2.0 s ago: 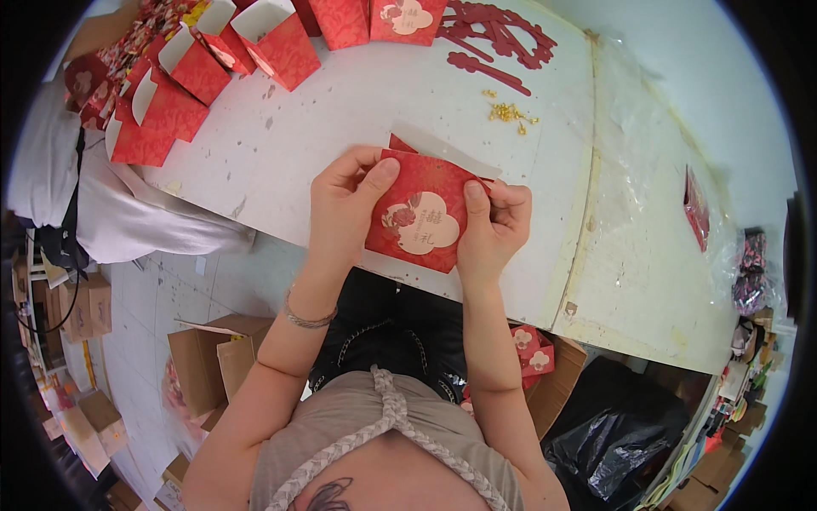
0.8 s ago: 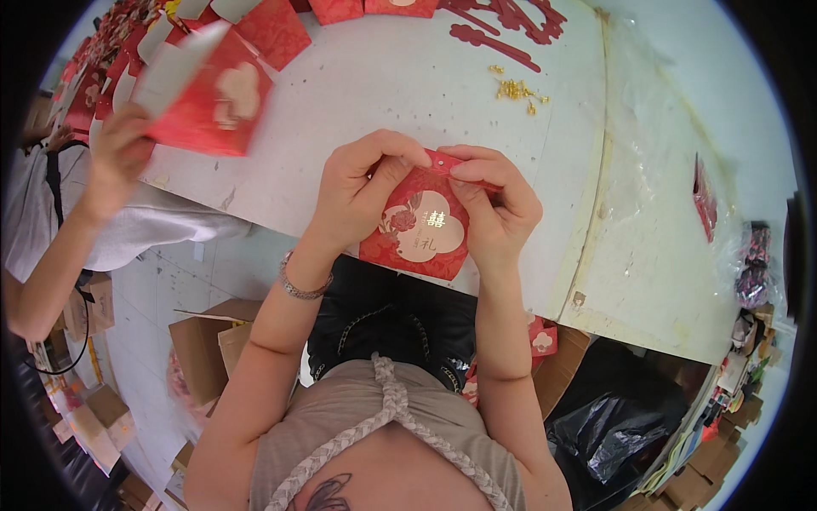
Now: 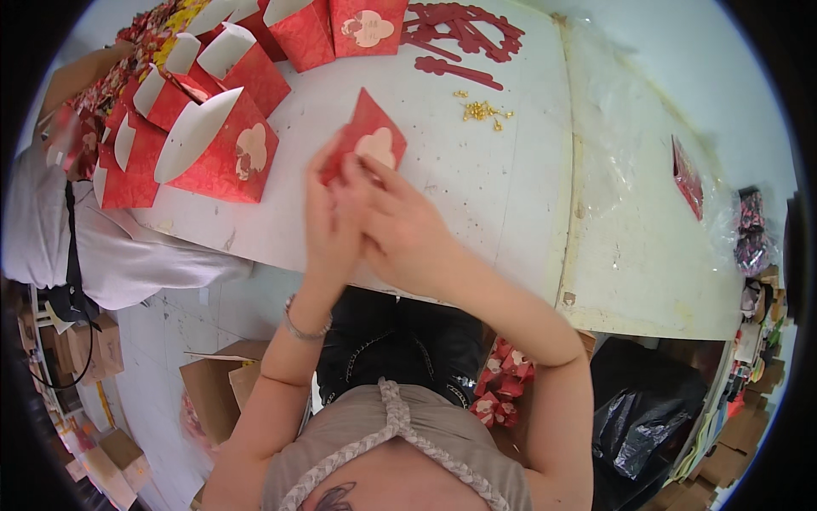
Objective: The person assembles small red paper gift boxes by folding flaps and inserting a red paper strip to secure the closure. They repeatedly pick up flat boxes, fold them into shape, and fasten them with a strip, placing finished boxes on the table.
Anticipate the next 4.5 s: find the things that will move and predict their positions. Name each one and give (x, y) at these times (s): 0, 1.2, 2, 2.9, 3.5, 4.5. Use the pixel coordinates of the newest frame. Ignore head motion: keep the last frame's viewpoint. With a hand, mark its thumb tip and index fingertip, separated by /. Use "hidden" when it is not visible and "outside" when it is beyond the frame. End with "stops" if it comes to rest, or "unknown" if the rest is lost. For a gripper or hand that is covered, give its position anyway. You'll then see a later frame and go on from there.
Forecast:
red paper gift box: (370, 141) (390, 220) (401, 226) (397, 232) (409, 241) (392, 231)
dark red paper strip: hidden (401, 131) (390, 141) (431, 246) (396, 159) (352, 217)
left hand: (352, 185)/(339, 146) (378, 167)/(378, 150) (380, 185)/(378, 171) (386, 212)/(389, 202) (371, 209)/(411, 180) (359, 197)/(365, 190)
right hand: (356, 210)/(342, 183) (433, 147)/(415, 122) (504, 104)/(501, 101) (412, 230)/(411, 218) (406, 221)/(430, 194) (392, 235)/(419, 226)

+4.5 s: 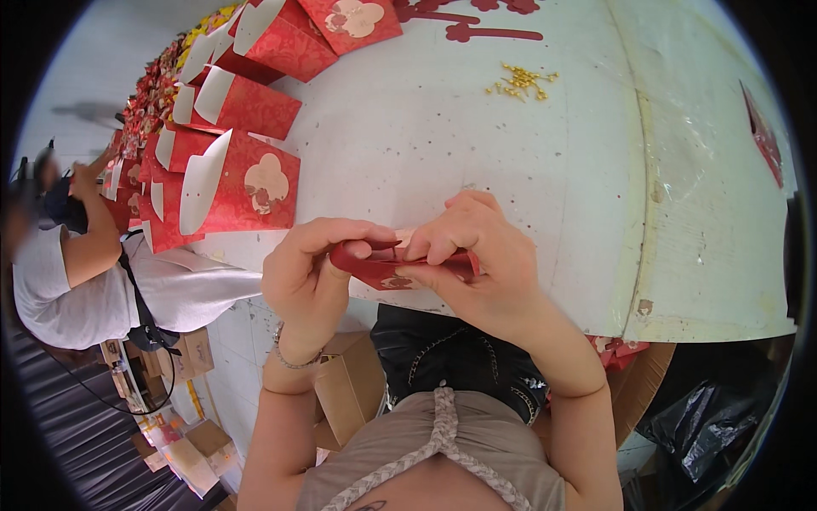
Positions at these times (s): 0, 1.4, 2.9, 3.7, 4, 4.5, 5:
red paper gift box: (402, 266) (410, 282) hidden hidden hidden hidden hidden
red paper gift box: (245, 184) (245, 184) (459, 221) (448, 219) (461, 216) (462, 239) (455, 254)
dark red paper strip: (351, 258) (398, 251) hidden hidden hidden hidden hidden
left hand: (357, 233)/(363, 223) (402, 263)/(393, 250) (396, 221)/(405, 206) (389, 197)/(401, 196) (396, 205)/(400, 197) (406, 216)/(400, 177) (412, 209)/(417, 201)
right hand: (408, 266)/(431, 258) (411, 262)/(415, 262) (475, 227)/(484, 213) (464, 212)/(479, 194) (481, 195)/(489, 184) (478, 193)/(473, 166) (482, 201)/(467, 201)

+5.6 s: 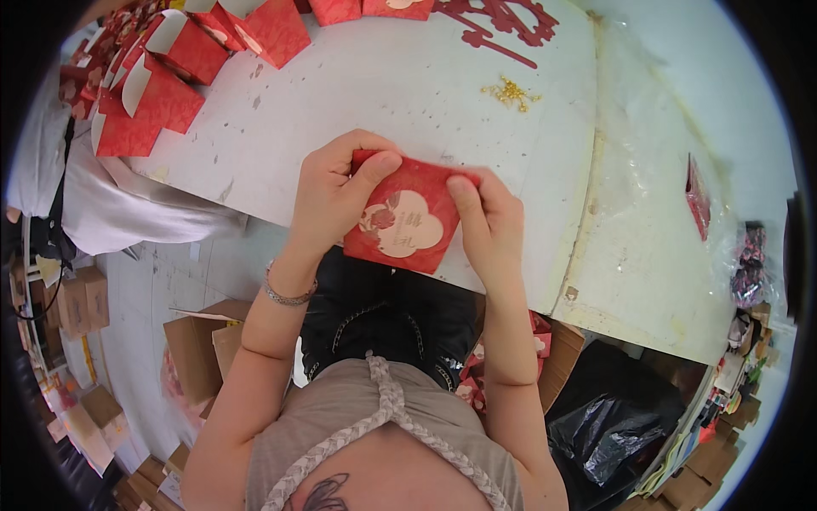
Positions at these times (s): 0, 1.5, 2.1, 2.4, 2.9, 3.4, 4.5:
red paper gift box: (406, 215) (404, 173) (424, 196) (423, 207) (418, 213) (444, 200) (409, 198)
dark red paper strip: (499, 49) (420, 82) (420, 103) (427, 109) (444, 190) (434, 278) (425, 180)
small gold fastener pin: hidden hidden (528, 112) (436, 179) (423, 198) (432, 197) hidden
left hand: (393, 157)/(395, 152) (400, 123)/(397, 106) (405, 154)/(398, 139) (414, 170)/(408, 153) (418, 183)/(418, 170) (422, 200)/(425, 193) (395, 161)/(429, 140)
right hand: (452, 183)/(452, 173) (507, 84)/(505, 69) (529, 119)/(531, 116) (445, 199)/(456, 187) (437, 211)/(445, 202) (439, 224)/(452, 211) (428, 223)/(452, 205)

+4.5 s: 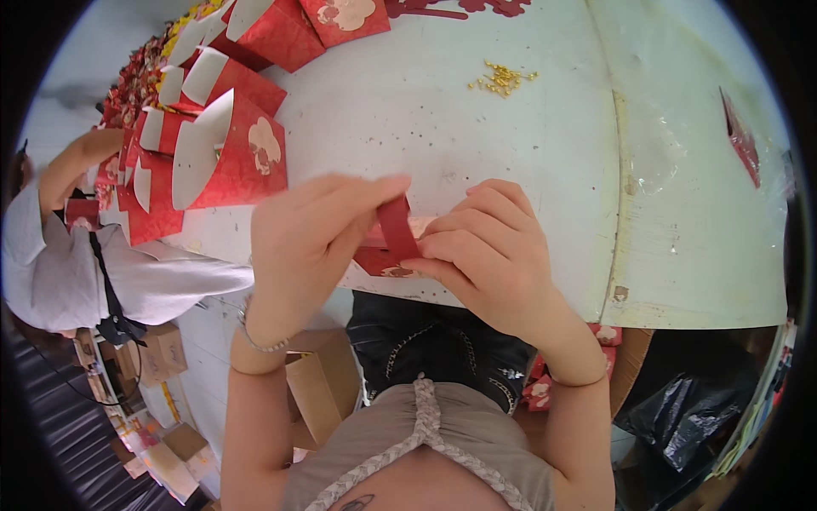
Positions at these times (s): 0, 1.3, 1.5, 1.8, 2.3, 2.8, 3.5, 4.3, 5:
red paper gift box: (387, 250) (412, 250) (415, 267) (413, 283) (559, 392) hidden hidden hidden hidden
red paper gift box: (234, 153) (234, 153) (234, 153) (234, 153) (223, 137) (353, 155) (415, 166) (417, 194) (433, 222)
dark red paper strip: (397, 227) (400, 264) (410, 257) (413, 247) hidden hidden hidden hidden hidden
left hand: (365, 213)/(390, 183) (395, 268)/(398, 252) (397, 271)/(393, 252) (396, 269)/(391, 253) (279, 179)/(243, 168) (340, 194)/(276, 154) (341, 168)/(361, 165) (353, 165)/(371, 166) (380, 182)/(380, 157)
right hand: (419, 267)/(433, 247) (418, 276)/(427, 259) (419, 279)/(427, 253) (413, 269)/(417, 240) (575, 368)/(574, 346) (378, 218)/(405, 156) (437, 159)/(444, 155) (431, 165)/(440, 157) (434, 171)/(435, 146)

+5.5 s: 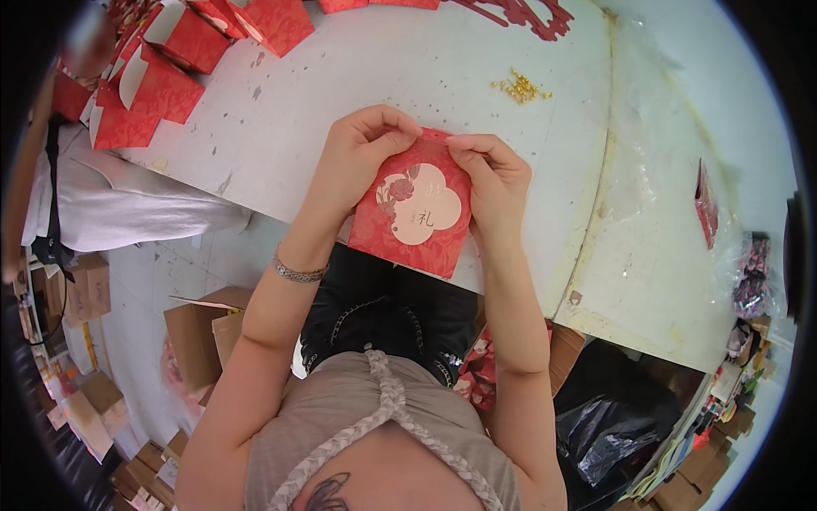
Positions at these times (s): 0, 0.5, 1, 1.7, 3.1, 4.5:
red paper gift box: (415, 207) (411, 196) (401, 122) (429, 151) (425, 180) (413, 187)
dark red paper strip: hidden hidden hidden (558, 10) (457, 209) (407, 186)
left hand: (409, 134)/(414, 127) (386, 136)/(390, 136) (406, 117)/(401, 89) (418, 97)/(414, 86) (426, 142)/(429, 132) (412, 166)/(424, 161)
right hand: (456, 149)/(449, 137) (455, 155)/(446, 150) (454, 120)/(419, 111) (545, 62)/(541, 59) (452, 163)/(463, 154) (446, 220)/(465, 209)

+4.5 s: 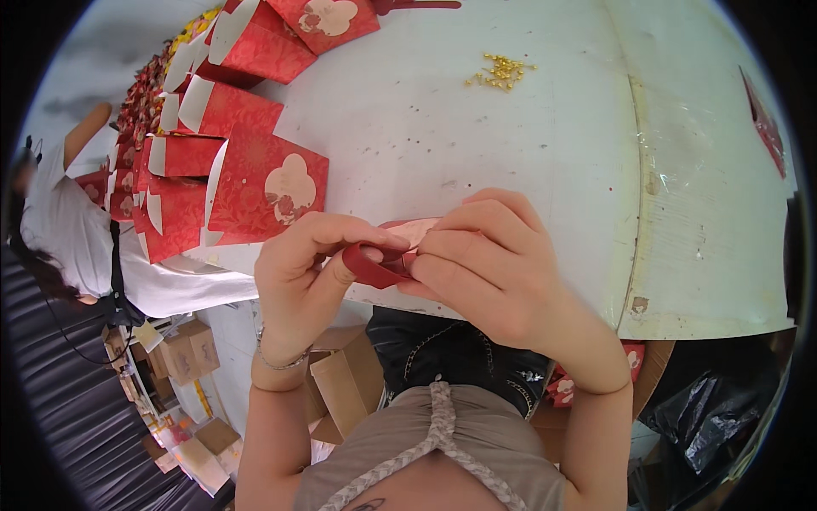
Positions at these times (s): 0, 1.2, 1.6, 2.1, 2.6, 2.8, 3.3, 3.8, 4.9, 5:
red paper gift box: (406, 243) (415, 248) (409, 270) (417, 287) (586, 417) hidden hidden hidden hidden hidden
red paper gift box: (266, 185) (266, 185) (266, 185) (266, 185) (301, 209) (405, 223) (425, 212) (454, 199) (446, 244) (441, 250)
dark red paper strip: (368, 266) (383, 289) (387, 244) (402, 261) hidden hidden hidden hidden hidden hidden
left hand: (369, 242)/(379, 233) (385, 280)/(391, 257) (392, 267)/(392, 245) (417, 266)/(407, 243) (303, 228)/(273, 229) (395, 270)/(334, 232) (362, 241)/(367, 188) (382, 199)/(399, 190) (394, 198)/(393, 178) (387, 199)/(387, 193)
right hand: (429, 282)/(439, 269) (432, 286)/(429, 270) (415, 271)/(429, 260) (422, 265)/(403, 250) (614, 382)/(635, 327) (449, 320)/(475, 263) (452, 241)/(460, 208) (489, 211)/(483, 206) (450, 184)/(448, 159) (450, 189)/(449, 177)

